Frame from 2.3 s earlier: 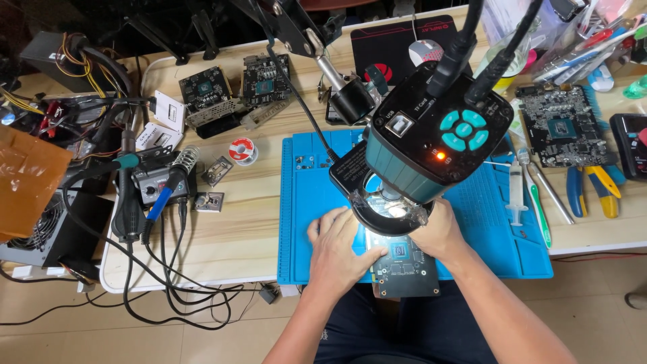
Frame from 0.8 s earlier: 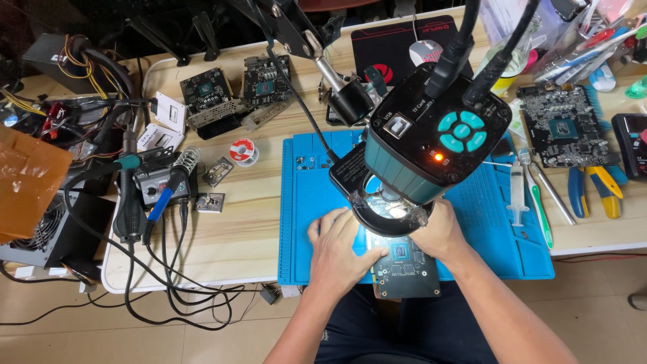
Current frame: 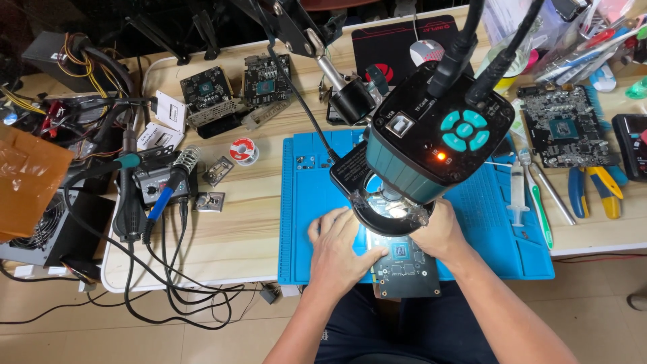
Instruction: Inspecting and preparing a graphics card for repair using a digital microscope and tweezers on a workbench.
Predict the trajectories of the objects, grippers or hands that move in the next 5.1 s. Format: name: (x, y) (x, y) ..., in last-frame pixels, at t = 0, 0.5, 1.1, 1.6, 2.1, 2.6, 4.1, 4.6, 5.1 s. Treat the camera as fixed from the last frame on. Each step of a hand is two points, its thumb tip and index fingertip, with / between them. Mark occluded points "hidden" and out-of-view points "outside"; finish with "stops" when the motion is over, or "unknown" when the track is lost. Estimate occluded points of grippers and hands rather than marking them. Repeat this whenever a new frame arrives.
metal tweezers: hidden hidden hidden hidden hidden hidden (452, 188) (474, 177) (457, 190)
left hand: (388, 251)/(367, 213) (388, 251)/(367, 213) (389, 251)/(367, 214) (389, 252)/(367, 213) (389, 252)/(367, 213) (389, 252)/(367, 214) (388, 254)/(367, 221) (387, 255)/(364, 216) (365, 234)/(356, 210)
right hand: (393, 206)/(401, 212) (393, 206)/(401, 213) (394, 206)/(401, 213) (394, 205)/(402, 213) (394, 205)/(402, 214) (395, 206)/(401, 214) (412, 193)/(412, 189) (449, 182)/(447, 180) (453, 209)/(465, 181)

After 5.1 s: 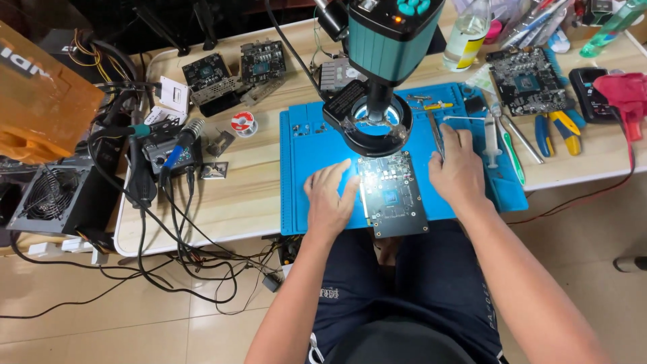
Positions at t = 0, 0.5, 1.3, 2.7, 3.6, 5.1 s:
left hand: (358, 177)/(349, 162) (331, 170)/(337, 159) (326, 169)/(331, 162) (295, 181)/(301, 177) (299, 180)/(303, 177) (300, 181)/(305, 177)
right hand: (435, 154)/(443, 128) (436, 151)/(441, 138) (436, 151)/(439, 139) (442, 152)/(444, 143) (440, 152)/(447, 148) (443, 150)/(448, 153)

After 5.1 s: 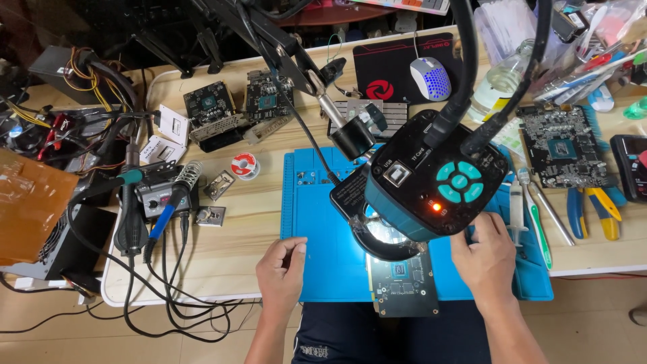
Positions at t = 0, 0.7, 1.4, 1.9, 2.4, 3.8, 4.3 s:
metal tweezers: hidden (467, 226) (469, 227) (470, 228) (473, 208) (494, 214) (486, 206)
left hand: (301, 246)/(306, 240) (302, 246)/(306, 239) (303, 246)/(308, 240) (302, 245)/(307, 239) (302, 244)/(306, 238) (302, 247)/(308, 240) (329, 245)/(325, 217)
right hand: (460, 222)/(466, 226) (463, 224)/(468, 213) (468, 221)/(470, 222) (470, 227)/(465, 222) (472, 229)/(472, 229) (476, 228)/(478, 235) (469, 228)/(475, 235)

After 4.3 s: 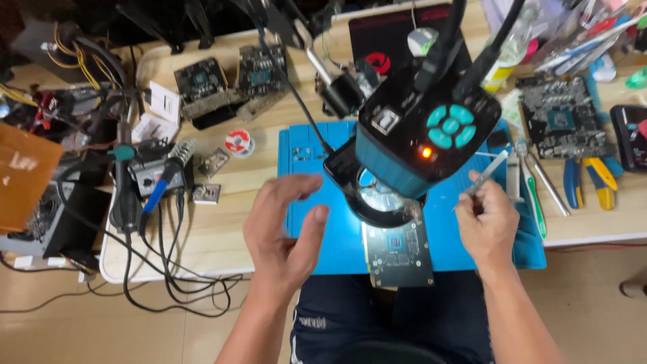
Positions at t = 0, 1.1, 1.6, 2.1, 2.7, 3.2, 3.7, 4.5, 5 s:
teal and black digital microscope: (417, 136) hidden (445, 141) (422, 128) (420, 127) (414, 122) (399, 118) (401, 89) (410, 108)
right hand: (464, 199)/(471, 206) (464, 196)/(464, 185) (464, 193)/(462, 180) (466, 194)/(465, 187) (464, 196)/(461, 182) (463, 197)/(461, 182) (462, 196)/(463, 180) stops

